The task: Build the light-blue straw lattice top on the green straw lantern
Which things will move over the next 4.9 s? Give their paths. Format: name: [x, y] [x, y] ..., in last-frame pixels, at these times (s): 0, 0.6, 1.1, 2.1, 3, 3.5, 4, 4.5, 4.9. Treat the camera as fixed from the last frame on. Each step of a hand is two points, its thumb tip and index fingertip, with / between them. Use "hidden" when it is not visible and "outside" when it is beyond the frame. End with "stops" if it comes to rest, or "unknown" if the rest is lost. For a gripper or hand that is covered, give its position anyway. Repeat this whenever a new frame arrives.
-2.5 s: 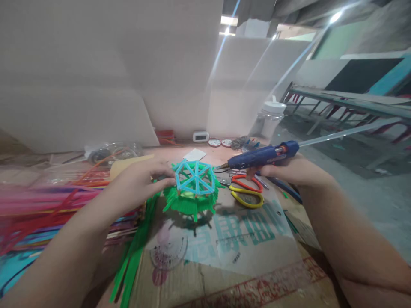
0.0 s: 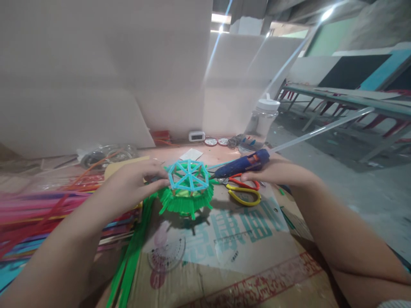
dark blue hot glue gun: [243, 164] [207, 140] [200, 147] stops
light-blue straw strip: hidden [165, 163] [165, 148] [195, 159] [187, 156] [199, 160] [195, 160] stops
left hand: [169, 179]/[166, 185] [156, 176]/[162, 178] [144, 154]/[148, 153] [172, 161]/[178, 157] [162, 160]/[171, 156] [175, 167]/[182, 162] [174, 163]/[180, 161] [178, 163]/[181, 157] [191, 173]/[195, 172]
right hand: [238, 180]/[229, 170] [207, 147]/[210, 147] [213, 150]/[216, 148] [212, 152]/[211, 154] [244, 129]/[241, 136] [219, 157]/[214, 152] [206, 160]/[206, 162] [211, 156]/[213, 159] [209, 162]/[216, 168]

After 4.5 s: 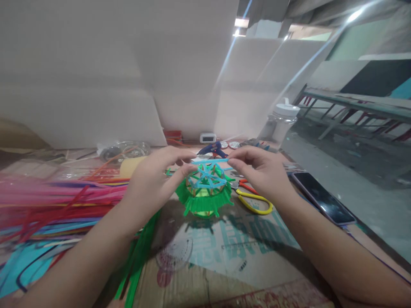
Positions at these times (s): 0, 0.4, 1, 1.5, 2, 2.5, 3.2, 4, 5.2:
light-blue straw strip: [210, 161] [212, 162] [205, 163] [205, 167] [205, 168] [206, 168] [209, 166] hidden hidden
left hand: [193, 165]/[196, 159] [207, 176]/[211, 175] [176, 156]/[176, 158] [187, 165]/[186, 169] [184, 173]/[190, 173] [184, 171]/[200, 169] [188, 173]/[202, 170] [216, 169]/[211, 171] [181, 153]/[180, 155]
right hand: [226, 160]/[227, 163] [228, 167]/[232, 173] [223, 162]/[222, 166] [221, 165]/[221, 170] [221, 166]/[220, 171] [222, 167]/[222, 172] [229, 164]/[223, 166] [221, 179]/[217, 179] [224, 172]/[221, 173]

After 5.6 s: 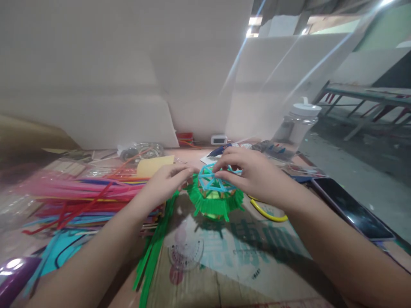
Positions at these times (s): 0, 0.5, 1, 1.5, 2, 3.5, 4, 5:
left hand: [196, 169]/[197, 181] [198, 175]/[194, 188] [201, 175]/[194, 190] [200, 173]/[194, 188] [169, 154]/[166, 164] [198, 165]/[207, 157] [206, 164]/[204, 168] [184, 163]/[188, 160]
right hand: [216, 173]/[214, 175] [210, 174]/[210, 178] [209, 175]/[210, 180] [245, 152]/[236, 155] [256, 147]/[255, 163] [265, 166]/[255, 161] [262, 162]/[252, 163] [235, 187]/[229, 181]

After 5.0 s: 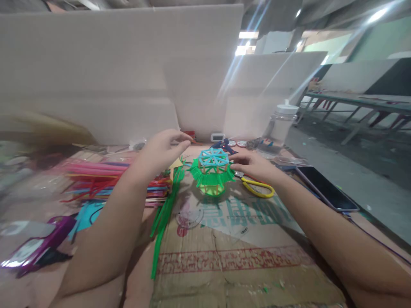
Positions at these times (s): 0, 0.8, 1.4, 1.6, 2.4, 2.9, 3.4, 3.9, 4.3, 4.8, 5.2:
left hand: [190, 141]/[193, 142] [209, 149]/[210, 146] [213, 158]/[213, 151] [214, 156]/[212, 150] [214, 149]/[207, 149] [210, 143]/[217, 143] [219, 154]/[218, 156] [220, 158]/[216, 159] [215, 158]/[220, 163] stops

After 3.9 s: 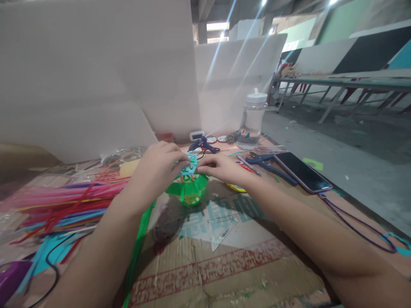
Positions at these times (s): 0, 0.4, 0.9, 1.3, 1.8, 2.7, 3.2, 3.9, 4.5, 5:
left hand: [189, 161]/[187, 163] [182, 163]/[191, 166] [184, 164]/[192, 167] [184, 165]/[193, 167] [182, 163]/[190, 165] [156, 145]/[168, 137] [168, 148]/[176, 146] [193, 174]/[194, 161] [197, 179]/[195, 163] [190, 172]/[189, 149]
right hand: [195, 171]/[195, 173] [195, 171]/[195, 173] [195, 170]/[195, 173] [195, 171]/[195, 174] [195, 171]/[195, 174] [205, 157]/[201, 159] [203, 162]/[200, 164] [197, 171]/[198, 172] stops

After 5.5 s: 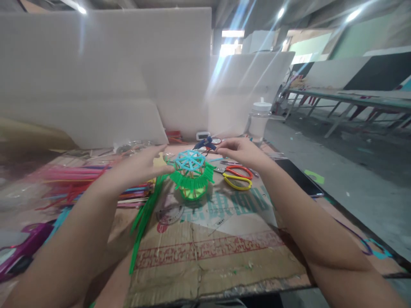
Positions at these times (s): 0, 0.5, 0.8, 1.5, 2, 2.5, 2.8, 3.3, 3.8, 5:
green straw lantern with light-blue lattice top: [191, 175] [194, 174] [192, 172] [195, 167] [196, 155] [201, 162] [198, 160] [195, 160] hidden [194, 160]
left hand: [176, 167]/[171, 147] [174, 176]/[181, 151] [175, 158]/[173, 151] [185, 178]/[186, 175] [186, 169]/[186, 164] [191, 178]/[191, 175] unknown
right hand: [215, 151]/[215, 155] [211, 166]/[206, 165] [210, 168]/[211, 170] [204, 177]/[208, 180] [206, 164]/[210, 168] [210, 169]/[207, 167] [208, 169]/[207, 168] [202, 185]/[206, 181] [206, 186]/[208, 190] [213, 172]/[210, 173]

